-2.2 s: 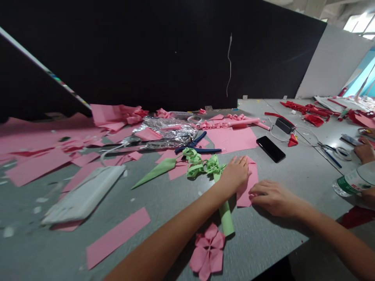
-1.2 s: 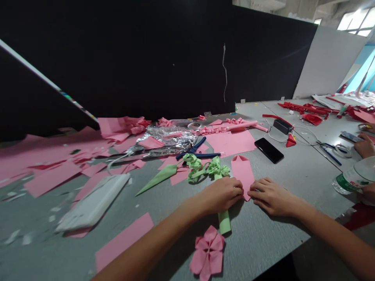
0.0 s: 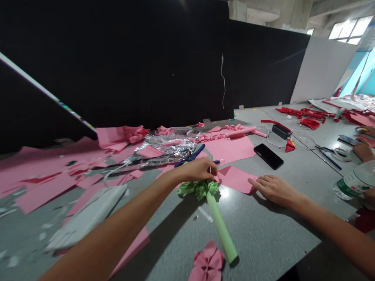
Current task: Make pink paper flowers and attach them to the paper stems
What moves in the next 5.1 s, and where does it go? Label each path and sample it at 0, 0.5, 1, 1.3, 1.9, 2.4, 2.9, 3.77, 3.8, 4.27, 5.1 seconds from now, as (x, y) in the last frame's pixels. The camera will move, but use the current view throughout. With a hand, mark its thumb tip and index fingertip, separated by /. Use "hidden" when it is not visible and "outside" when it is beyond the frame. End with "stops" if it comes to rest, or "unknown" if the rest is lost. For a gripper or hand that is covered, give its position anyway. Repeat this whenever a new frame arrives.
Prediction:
folded pink paper strip: (236, 180) (239, 176) (241, 175) (242, 174) (245, 170) (247, 171) (247, 171) (242, 146) (240, 144) (238, 151) (238, 143)
left hand: (214, 177)/(215, 177) (218, 174)/(219, 175) (223, 174)/(225, 175) (221, 175)/(223, 179) (230, 172)/(228, 173) (233, 170)/(231, 166) (235, 170)/(233, 168) (206, 144)/(207, 144) (208, 146)/(208, 145) (206, 151)/(204, 151) (220, 143)/(220, 143)

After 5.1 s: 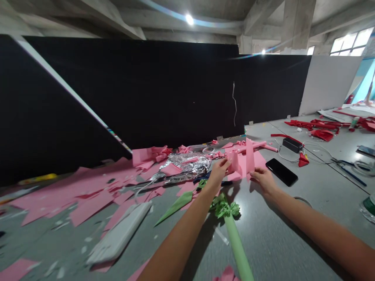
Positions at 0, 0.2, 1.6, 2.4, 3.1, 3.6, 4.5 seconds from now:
folded pink paper strip: (250, 158) (243, 158) (236, 172) (239, 176) (237, 173) (239, 175) (234, 169)
left hand: (233, 159)/(233, 159) (233, 163)/(232, 161) (235, 169)/(235, 166) (238, 171)/(239, 167) (236, 170)/(236, 165) (238, 171)/(238, 166) (232, 166)/(231, 161)
right hand: (247, 172)/(250, 172) (242, 171)/(246, 170) (237, 174)/(235, 167) (241, 172)/(238, 163) (243, 171)/(240, 164) (240, 172)/(237, 164) (242, 178)/(239, 177)

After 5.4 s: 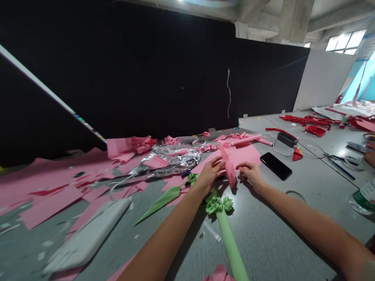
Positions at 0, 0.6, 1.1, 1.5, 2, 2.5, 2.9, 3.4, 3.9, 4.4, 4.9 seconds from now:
folded pink paper strip: (229, 165) (231, 163) (230, 165) (226, 169) (223, 176) (228, 173) (231, 165) stops
pink paper flower: (219, 274) (219, 274) (219, 274) (219, 274) outside (218, 280) outside outside outside (236, 169) (237, 171)
left hand: (229, 160)/(227, 156) (232, 161)/(229, 157) (235, 163)/(230, 163) (192, 162)/(188, 166) outside outside (179, 166)/(176, 170) unknown
right hand: (238, 167)/(236, 167) (232, 174)/(232, 169) (232, 172)/(233, 172) (234, 172)/(237, 165) (240, 180)/(238, 185) (242, 186)/(243, 193) (241, 188)/(242, 194) (240, 191)/(240, 197) (240, 191)/(240, 196) (245, 177)/(244, 165) (242, 178)/(242, 167)

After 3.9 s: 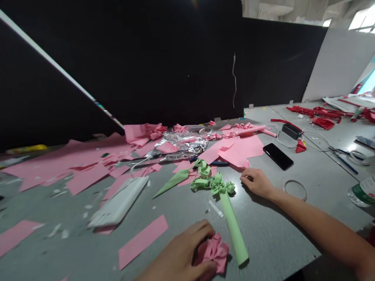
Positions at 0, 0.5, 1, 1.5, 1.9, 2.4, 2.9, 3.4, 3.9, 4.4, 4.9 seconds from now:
folded pink paper strip: (234, 157) (234, 157) (234, 157) (234, 157) (234, 157) (234, 157) (234, 157) (234, 157) (234, 157) (236, 158) (244, 157)
pink paper flower: (213, 253) (239, 158) (240, 161) (240, 161) (241, 167) (241, 167) (240, 166) (242, 166) (240, 182) (241, 185) (241, 185)
left hand: (212, 261)/(212, 249) (247, 158)/(238, 153) (242, 164)/(237, 157) (241, 163)/(237, 158) (243, 165)/(241, 163) (242, 164)/(240, 165) (233, 156)/(235, 155) (235, 161)/(237, 161) (237, 174)/(240, 178) (238, 168)/(239, 171) (237, 167)/(239, 169)
right hand: (241, 178)/(241, 184) (246, 166)/(246, 155) (244, 167)/(244, 157) (244, 167)/(241, 161) (244, 159)/(244, 160) (245, 159)/(244, 158) (243, 162)/(244, 160) (244, 161)/(245, 160) (251, 160)/(248, 157) (248, 169)/(244, 166) (250, 166)/(247, 166)

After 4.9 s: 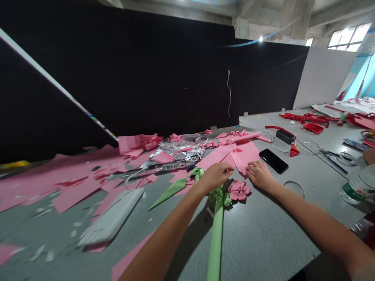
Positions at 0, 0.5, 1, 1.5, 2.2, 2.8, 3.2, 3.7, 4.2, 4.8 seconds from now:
folded pink paper strip: (241, 162) (232, 158) stops
pink paper flower: (239, 190) (242, 191) (239, 172) stops
left hand: (234, 173)/(236, 175) (238, 183)/(242, 182) (234, 168)/(233, 169) (234, 167)/(233, 165) (223, 154)/(230, 159) (233, 166)/(231, 155) (225, 159)/(224, 154) (229, 165)/(230, 167) (235, 171)/(233, 177) (234, 168)/(232, 173)

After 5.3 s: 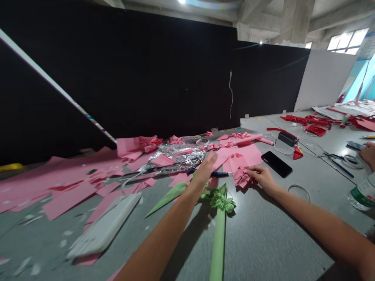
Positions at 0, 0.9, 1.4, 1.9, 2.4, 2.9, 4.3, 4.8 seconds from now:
pink paper flower: (242, 177) (242, 179) (243, 170) (240, 176) (235, 163) (229, 162) (163, 184) (168, 183)
green paper stem with chain and leaf: (219, 242) (219, 242) (219, 242) (219, 242) (219, 242) (219, 242) (222, 166) (227, 86)
left hand: (218, 154)/(221, 154) (237, 175)/(240, 175) (236, 173)/(236, 164) (236, 172)/(234, 174) (230, 165)/(230, 167) (225, 163)/(223, 163) (159, 190)/(161, 188) (162, 190)/(164, 188)
right hand: (245, 171)/(246, 174) (245, 171)/(244, 172) (251, 171)/(250, 170) (244, 174)/(245, 170) (245, 175)/(244, 167) (244, 175)/(242, 168) (238, 173)/(218, 168) (237, 99)/(228, 86)

